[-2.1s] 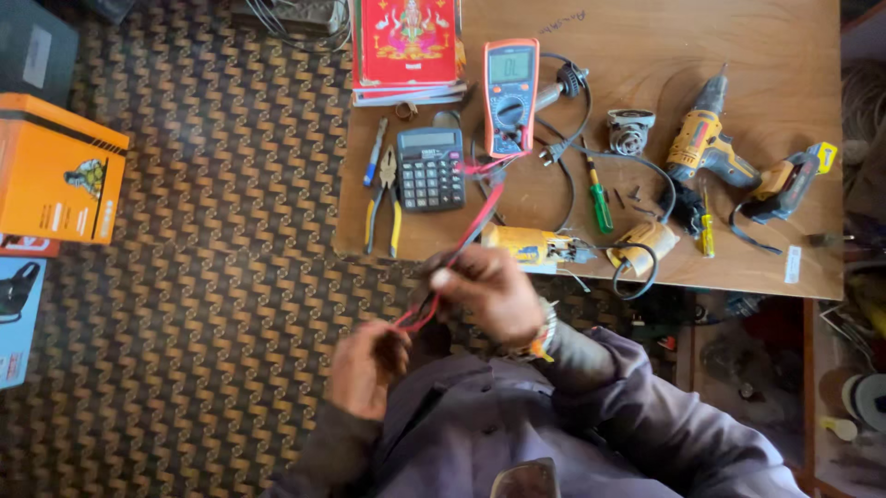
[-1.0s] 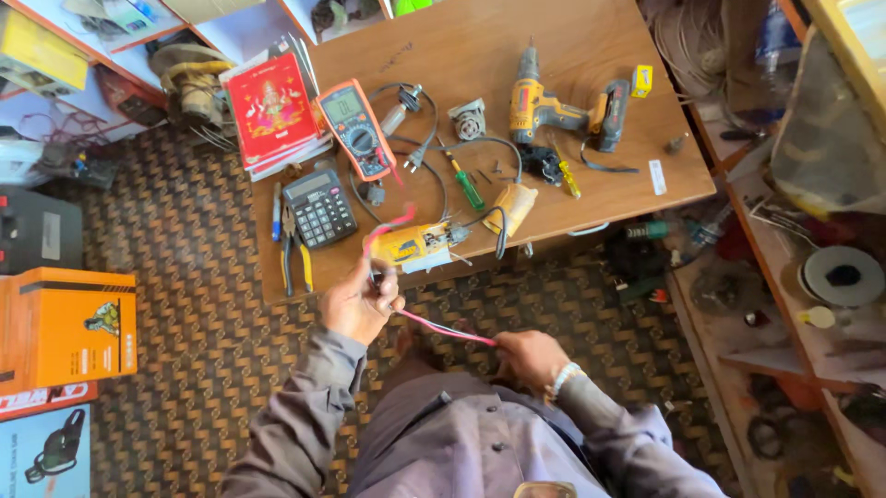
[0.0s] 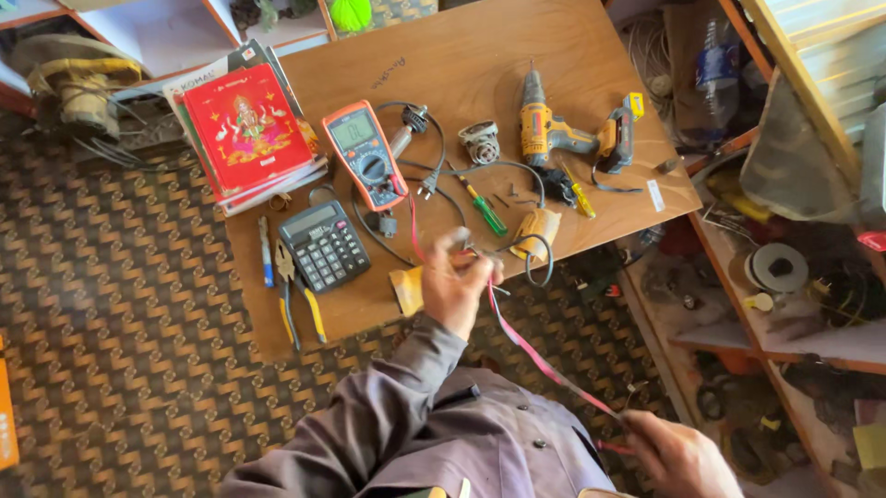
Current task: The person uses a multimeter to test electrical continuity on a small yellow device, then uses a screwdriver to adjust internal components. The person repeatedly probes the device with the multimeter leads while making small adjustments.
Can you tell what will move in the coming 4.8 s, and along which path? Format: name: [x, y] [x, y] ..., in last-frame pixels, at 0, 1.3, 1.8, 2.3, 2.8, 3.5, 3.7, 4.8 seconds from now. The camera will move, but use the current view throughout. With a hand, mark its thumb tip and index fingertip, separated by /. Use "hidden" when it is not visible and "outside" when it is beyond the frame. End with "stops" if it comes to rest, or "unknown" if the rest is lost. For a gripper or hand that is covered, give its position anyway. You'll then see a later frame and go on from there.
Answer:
red multimeter test lead: [540, 360] [597, 338] [623, 312] [566, 289] [490, 228] [545, 292] [556, 294] [591, 325]
black multimeter test lead: [551, 371] [604, 344] [617, 305] [572, 297] [501, 214] [559, 281] [573, 285] [538, 221]
left hand: [484, 262]/[469, 236] [537, 281]/[528, 261] [528, 262]/[533, 242] [524, 239]/[542, 225] [525, 263]/[548, 220] [510, 229]/[526, 195] [491, 201]/[504, 166] [515, 253]/[531, 222]
right hand: [633, 448]/[630, 420] [658, 426]/[668, 415] [721, 378]/[725, 366] [609, 351]/[613, 336] [535, 262]/[529, 268] [571, 344]/[574, 335] [611, 379]/[624, 374] [650, 369]/[644, 392]

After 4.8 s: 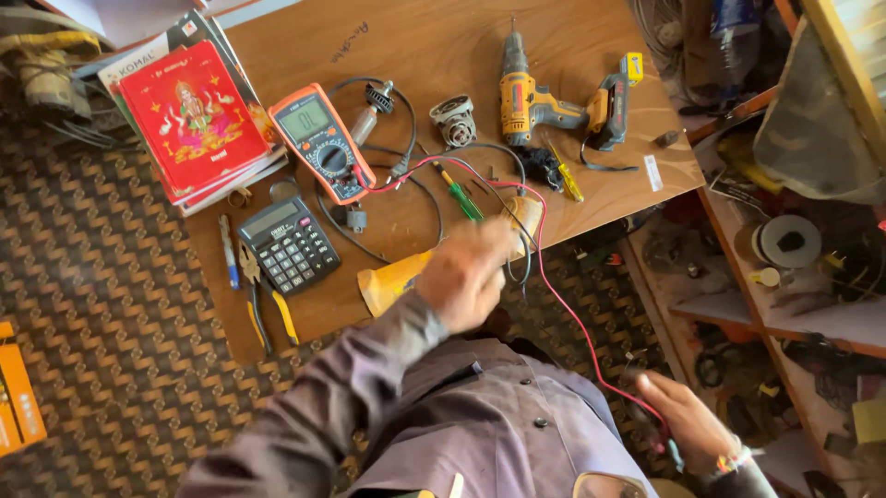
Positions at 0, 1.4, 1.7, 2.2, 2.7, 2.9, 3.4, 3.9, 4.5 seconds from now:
red multimeter test lead: [581, 332] [609, 323] [599, 263] [597, 237] [565, 224] [549, 232] [536, 189] [556, 199] [548, 193]
black multimeter test lead: [523, 242] [455, 354] [494, 379] [483, 327] [493, 314] [488, 313] [493, 288] [487, 294] [495, 291]
left hand: [497, 277]/[515, 244] [426, 331]/[406, 324] [478, 372]/[484, 365] [491, 354]/[487, 337] [493, 330]/[494, 320] [490, 321]/[495, 313] [498, 295]/[499, 285] [493, 298]/[499, 289] [499, 297]/[503, 292]
right hand: [640, 383]/[633, 404] [670, 300]/[651, 308] [617, 253]/[606, 244] [592, 220]/[606, 209] [574, 231]/[575, 218] [554, 238]/[555, 224] [507, 240]/[496, 221] [497, 251]/[493, 243] [484, 258]/[489, 255]

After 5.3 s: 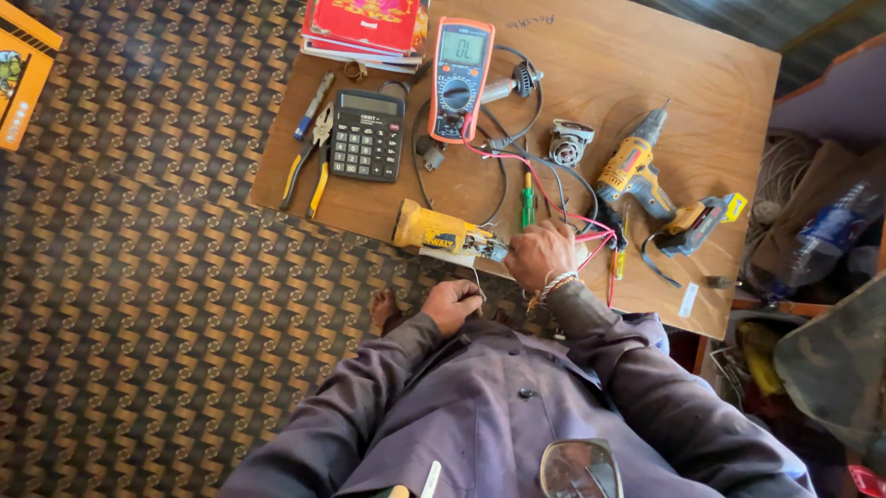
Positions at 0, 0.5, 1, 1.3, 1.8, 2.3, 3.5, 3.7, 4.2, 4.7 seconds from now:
red multimeter test lead: [595, 235] [603, 246] [599, 216] [610, 231] [605, 250] [608, 246] [611, 237] [612, 227] [600, 233] [590, 286]
black multimeter test lead: [476, 296] [457, 296] [468, 214] [479, 188] [487, 178] [487, 181] [517, 148] [476, 144] [481, 220] [445, 222]
left hand: [478, 299]/[480, 301] [456, 303]/[462, 301] [463, 214]/[464, 210] [475, 185]/[468, 184] [490, 181]/[483, 176] [489, 183]/[485, 177] [518, 149]/[512, 148] [487, 162]/[468, 163] [486, 215]/[476, 234] [445, 219]/[446, 228]
right hand: [508, 255]/[518, 254] [513, 254]/[522, 257] [537, 244]/[538, 233] [509, 234]/[516, 232] [496, 215]/[507, 224] [502, 208]/[510, 210] [496, 199]/[505, 207] [491, 192]/[512, 191] [472, 235]/[484, 225] [487, 287]/[495, 271]

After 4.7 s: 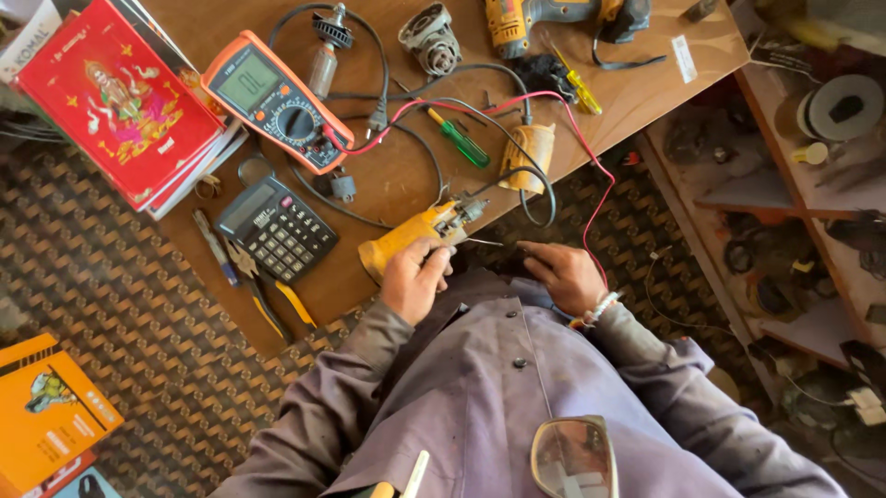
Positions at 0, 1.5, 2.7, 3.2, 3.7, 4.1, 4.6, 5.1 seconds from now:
black multimeter test lead: [446, 252] [473, 253] stops
left hand: [444, 252]/[452, 253] [473, 259]/[480, 253] [479, 262]/[487, 258] stops
right hand: [526, 264]/[520, 243] [491, 232]/[491, 215] [494, 224]/[495, 213] stops

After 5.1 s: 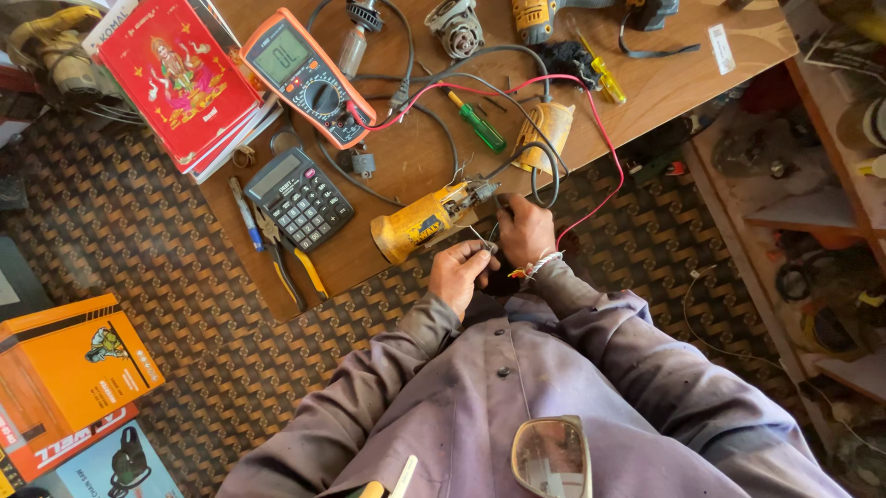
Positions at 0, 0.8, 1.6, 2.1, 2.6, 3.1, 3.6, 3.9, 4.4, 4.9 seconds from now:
red multimeter test lead: [620, 177] [617, 169] [695, 111] [581, 87] [615, 97] [618, 86] stops
black multimeter test lead: [490, 246] [514, 257] [521, 97] stops
yellow angle grinder body: [421, 223] [421, 223] [421, 223] [421, 223] [438, 225] [447, 213] stops
left hand: [487, 253]/[496, 251] [514, 262]/[521, 258] [446, 230]/[439, 214] [478, 274]/[465, 253] [438, 251]/[417, 219] [436, 246]/[418, 200] [432, 246]/[415, 196] [431, 245]/[418, 202] [432, 241]/[420, 200] [434, 242]/[424, 200]
right hand: [500, 209]/[501, 198] [523, 255]/[522, 244] [738, 103]/[748, 67] [608, 103]/[606, 42] [604, 128]/[611, 96] [548, 186]/[560, 166] [515, 178]/[514, 165] [505, 170]/[503, 154] [475, 167]/[460, 161] [458, 192]/[452, 185]

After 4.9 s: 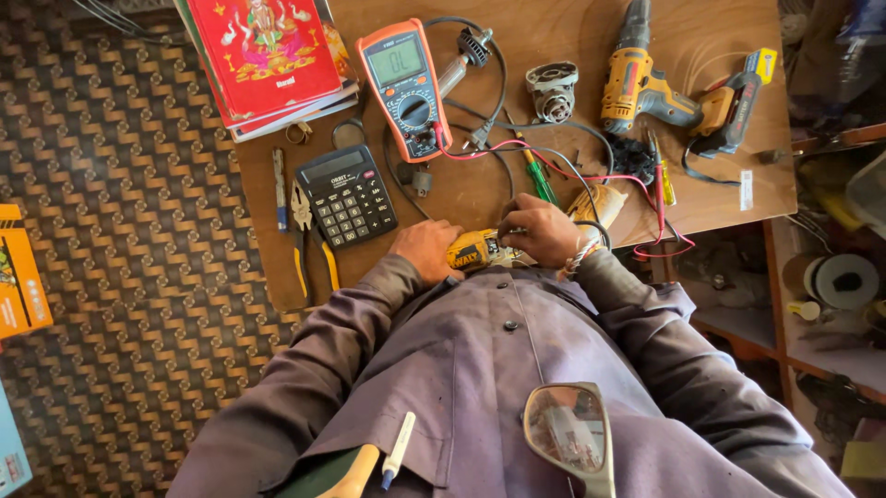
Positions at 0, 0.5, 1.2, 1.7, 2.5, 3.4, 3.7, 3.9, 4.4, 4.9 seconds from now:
right hand: [506, 242]/[503, 234] [500, 242]/[503, 235] [500, 241]/[506, 235] [498, 240]/[503, 235] [505, 237]/[503, 235] [500, 244]/[503, 237] [497, 241]/[500, 237] [495, 239]/[499, 235] [535, 232]/[540, 216] [663, 195]/[669, 183]

